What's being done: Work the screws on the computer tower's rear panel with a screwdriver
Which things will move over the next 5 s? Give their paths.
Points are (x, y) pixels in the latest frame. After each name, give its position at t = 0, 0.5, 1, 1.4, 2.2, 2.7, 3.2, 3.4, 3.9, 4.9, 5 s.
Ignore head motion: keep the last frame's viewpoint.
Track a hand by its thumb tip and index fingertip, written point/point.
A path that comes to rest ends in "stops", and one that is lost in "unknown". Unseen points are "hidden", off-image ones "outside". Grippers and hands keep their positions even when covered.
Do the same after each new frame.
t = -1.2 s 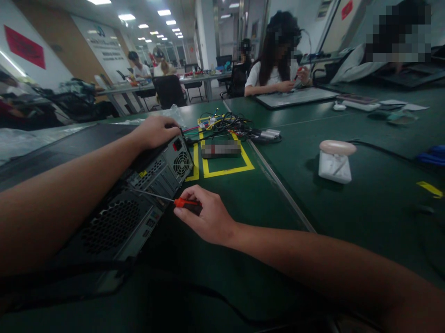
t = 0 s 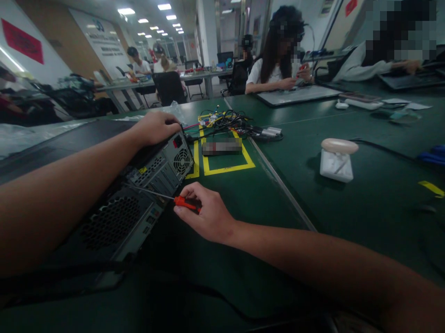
left hand: (180, 127)/(179, 128) (180, 127)/(180, 128) (180, 127)/(179, 128) (179, 127)/(179, 128) (179, 127)/(178, 128) (179, 127)/(179, 128) (180, 127)/(179, 128) (179, 127)/(179, 129) (180, 124)/(178, 128) (187, 127)/(187, 134) (186, 127)/(188, 133)

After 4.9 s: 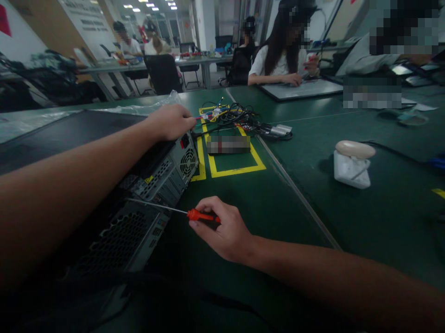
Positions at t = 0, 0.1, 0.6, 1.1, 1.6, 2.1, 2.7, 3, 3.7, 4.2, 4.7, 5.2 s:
left hand: (193, 122)/(191, 129) (192, 122)/(192, 128) (190, 121)/(189, 129) (192, 124)/(188, 132) (192, 121)/(186, 127) (191, 122)/(190, 124) (193, 135)/(191, 126) (191, 132)/(191, 125) stops

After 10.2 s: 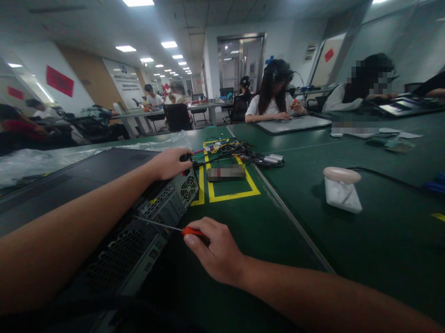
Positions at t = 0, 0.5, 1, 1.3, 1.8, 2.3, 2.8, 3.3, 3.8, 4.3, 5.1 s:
right hand: (184, 236)/(183, 236) (182, 240)/(185, 233) stops

